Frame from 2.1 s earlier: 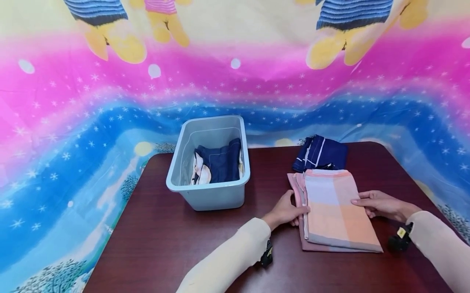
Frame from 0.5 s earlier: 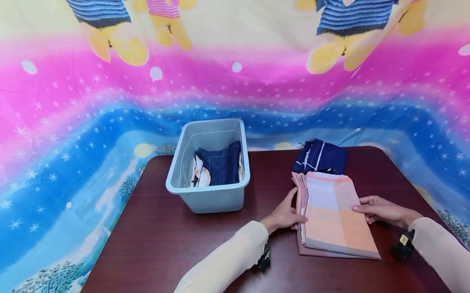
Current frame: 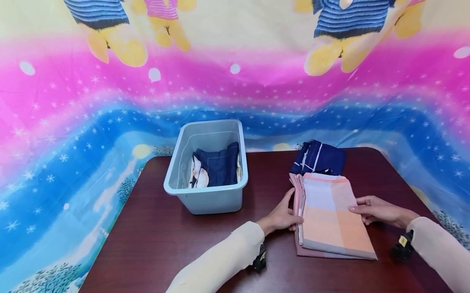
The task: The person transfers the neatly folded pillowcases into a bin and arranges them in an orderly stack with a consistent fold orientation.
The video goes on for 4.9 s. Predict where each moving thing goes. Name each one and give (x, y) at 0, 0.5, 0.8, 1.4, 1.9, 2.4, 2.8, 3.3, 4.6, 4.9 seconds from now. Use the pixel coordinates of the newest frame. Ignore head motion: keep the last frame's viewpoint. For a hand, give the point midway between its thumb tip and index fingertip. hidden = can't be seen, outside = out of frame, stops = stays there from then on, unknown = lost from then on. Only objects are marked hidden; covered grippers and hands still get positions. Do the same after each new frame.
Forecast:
folded pink and peach plaid pillowcases: (331, 216) (330, 213) (330, 211) (326, 206) (323, 200) (320, 194) (316, 188) (310, 181) (284, 166) (279, 165)
left hand: (303, 204) (303, 199) (301, 197) (296, 193) (292, 187) (290, 179) (286, 173) (279, 164) (252, 150) (246, 148)
right hand: (353, 211) (356, 208) (355, 205) (351, 200) (349, 193) (346, 184) (344, 180) (337, 171) (311, 153) (304, 150)

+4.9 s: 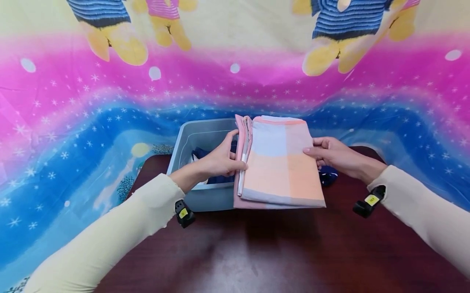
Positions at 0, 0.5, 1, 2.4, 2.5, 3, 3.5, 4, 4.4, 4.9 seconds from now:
folded pink and peach plaid pillowcases: (278, 162) (266, 158) (253, 157) (220, 147) (218, 147) (210, 145) (208, 145) (208, 145) (209, 152) (209, 155)
left hand: (246, 146) (235, 143) (225, 142) (195, 134) (193, 134) (186, 132) (183, 132) (186, 133) (188, 142) (187, 146)
right hand: (303, 148) (291, 145) (279, 143) (247, 136) (245, 136) (241, 133) (236, 133) (234, 134) (233, 140) (232, 142)

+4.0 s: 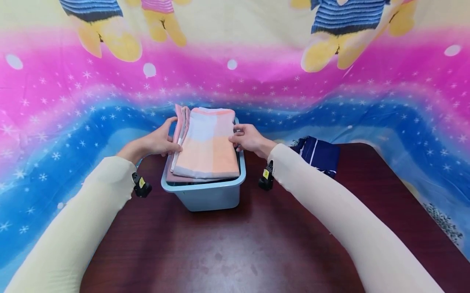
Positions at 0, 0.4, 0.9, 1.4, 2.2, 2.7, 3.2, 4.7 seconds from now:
folded pink and peach plaid pillowcases: (205, 144) (206, 151) (207, 153) (205, 165) stops
left hand: (182, 131) (185, 141) (184, 144) (187, 148) (190, 154) (192, 152) (201, 152) (226, 169)
right hand: (232, 132) (231, 138) (230, 140) (228, 144) (229, 144) (231, 144) (242, 145) (272, 169)

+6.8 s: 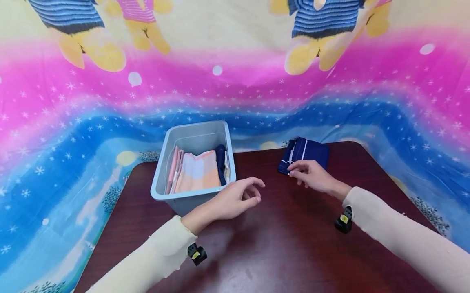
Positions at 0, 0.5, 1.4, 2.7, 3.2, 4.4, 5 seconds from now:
folded navy pillowcases with white stripes: (305, 155) (305, 155) (305, 155) (303, 161) (300, 166) (291, 178) (290, 181)
left hand: (266, 194) (271, 194) (272, 196) (270, 204) stops
right hand: (293, 171) (300, 169) (317, 165) (315, 178) (314, 183) (311, 195) (309, 198)

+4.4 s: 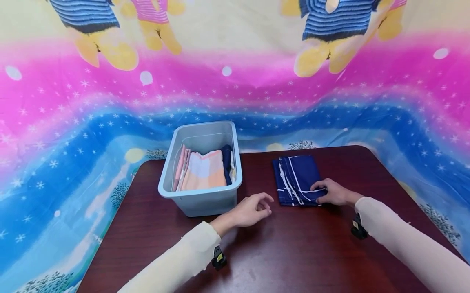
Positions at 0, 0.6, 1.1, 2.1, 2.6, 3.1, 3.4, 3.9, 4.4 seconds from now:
left hand: (276, 208) (274, 208) (274, 208) (273, 206) (271, 206) (268, 202) stops
right hand: (316, 198) (315, 201) (314, 203) (317, 193) (322, 184) (318, 185) (316, 187) (311, 185) (312, 188)

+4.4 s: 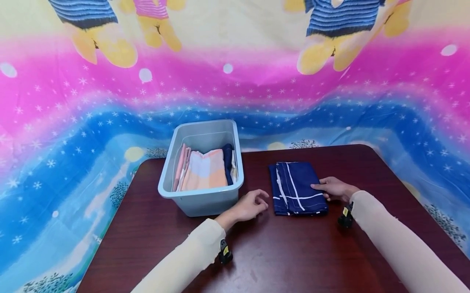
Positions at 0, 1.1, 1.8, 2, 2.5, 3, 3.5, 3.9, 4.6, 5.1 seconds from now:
left hand: (270, 202) (274, 190) (276, 187) (276, 186) (277, 187) (277, 188) (278, 186) (284, 184) stops

